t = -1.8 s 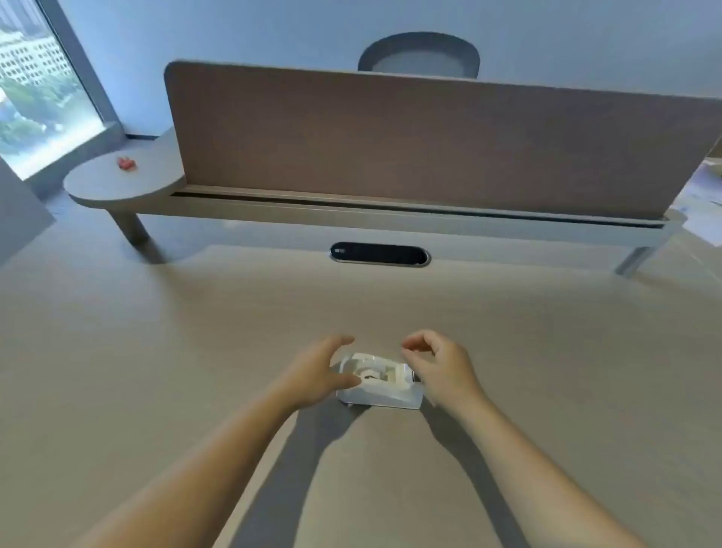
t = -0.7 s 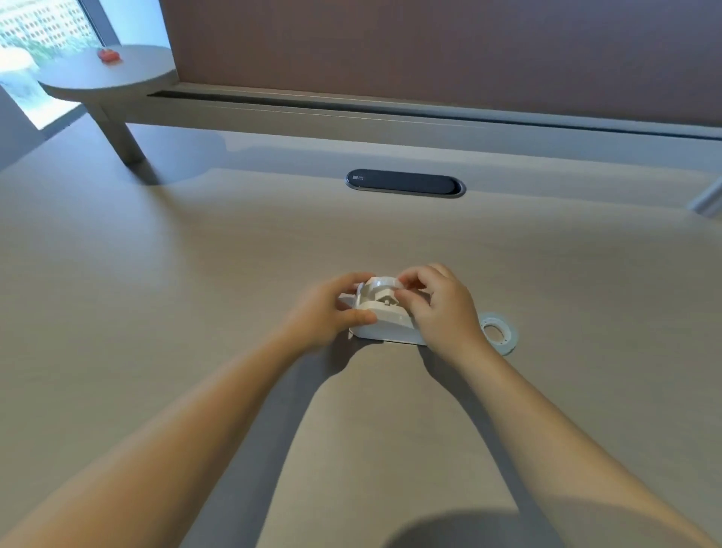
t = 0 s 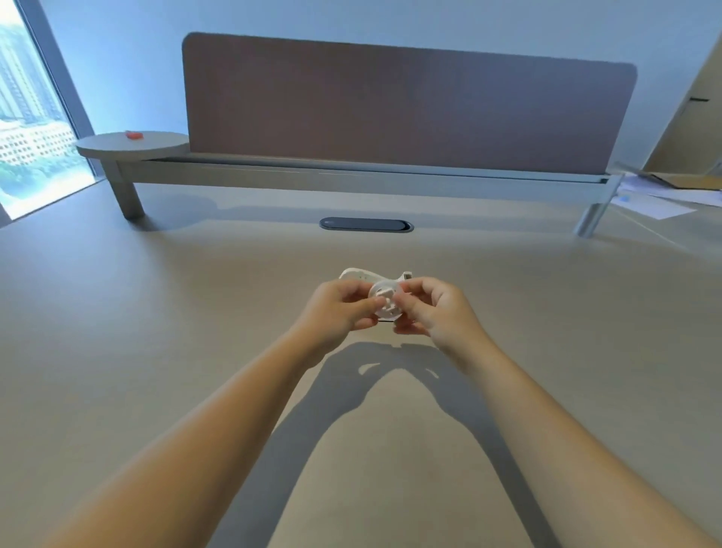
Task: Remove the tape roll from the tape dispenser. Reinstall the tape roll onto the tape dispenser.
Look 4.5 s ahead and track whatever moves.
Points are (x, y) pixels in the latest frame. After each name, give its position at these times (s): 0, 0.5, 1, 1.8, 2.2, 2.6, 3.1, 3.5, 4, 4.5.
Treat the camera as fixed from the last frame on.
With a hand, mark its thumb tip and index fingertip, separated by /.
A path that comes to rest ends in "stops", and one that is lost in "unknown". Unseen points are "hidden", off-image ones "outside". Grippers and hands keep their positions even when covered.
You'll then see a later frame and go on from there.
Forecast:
thin white used tape roll: (386, 299) (392, 317) (416, 324) (426, 361) stops
white square dispenser spindle: (386, 302) (391, 319) (398, 318) (419, 321) (422, 319) (405, 319) (393, 322) (389, 313) (401, 314) (408, 316)
full clear tape roll: (452, 306) (452, 306) (450, 306) (448, 308) (454, 301) (423, 311) (394, 321) (388, 312) (401, 313) (408, 314)
left hand: (386, 297)/(392, 295) (393, 312)/(399, 311) (405, 299)/(418, 305) (422, 312)/(424, 320) (422, 311)/(427, 315) (402, 287)/(423, 305) (387, 308)/(397, 310) (385, 300)/(397, 301) (398, 301)/(407, 296) (404, 311)/(410, 289)
right hand: (391, 290)/(385, 290) (393, 305)/(395, 313) (412, 308)/(400, 310) (439, 317)/(457, 288) (446, 302)/(447, 289) (403, 324)/(418, 280) (393, 308)/(398, 294) (391, 306)/(397, 306) (397, 311)/(409, 305) (401, 309)/(409, 307)

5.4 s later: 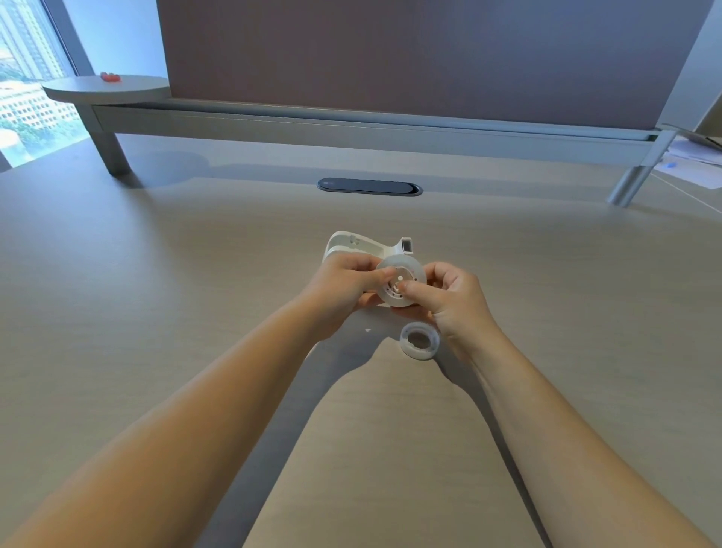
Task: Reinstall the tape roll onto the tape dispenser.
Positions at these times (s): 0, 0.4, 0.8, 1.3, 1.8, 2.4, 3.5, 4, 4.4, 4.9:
white square dispenser spindle: (399, 281) (397, 286) (395, 281) (396, 280) (387, 272) (367, 235) (352, 249) stops
full clear tape roll: (400, 280) (396, 284) (394, 278) (396, 276) (387, 268) (370, 233) (355, 244) stops
left hand: (396, 269)/(406, 274) (396, 267)/(400, 278) (388, 270)/(402, 279) (385, 265)/(399, 273) (377, 260)/(386, 265) (335, 225)/(336, 214) (346, 223)/(356, 227) (346, 233)/(355, 231) stops
right hand: (391, 281)/(399, 281) (388, 284)/(393, 283) (400, 267)/(394, 271) (405, 264)/(394, 267) (392, 260)/(384, 256) (372, 231)/(378, 224) (365, 235)/(362, 233) (364, 237)/(362, 231) (376, 226)/(371, 240) (378, 230)/(375, 245)

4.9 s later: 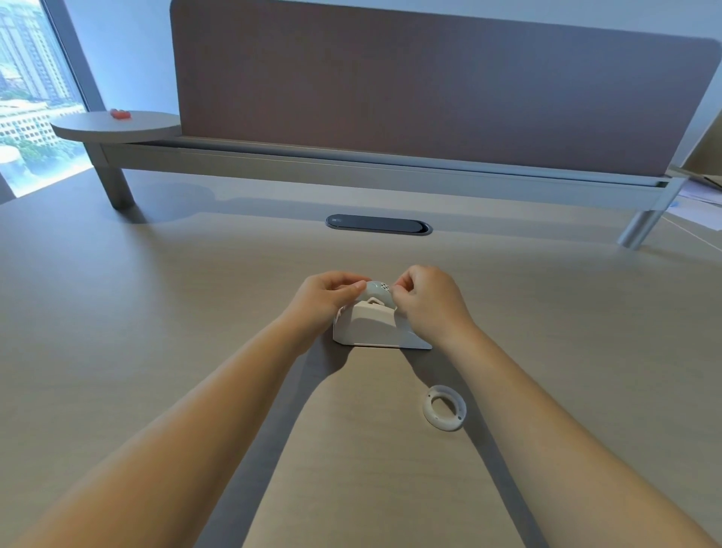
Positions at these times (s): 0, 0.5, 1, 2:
left hand: (364, 281)/(371, 278) (377, 296)/(376, 280) (378, 305)/(374, 281) (379, 304)/(373, 271)
right hand: (396, 282)/(392, 297) (381, 276)/(404, 290) (443, 277)/(454, 285) (432, 315)/(443, 312)

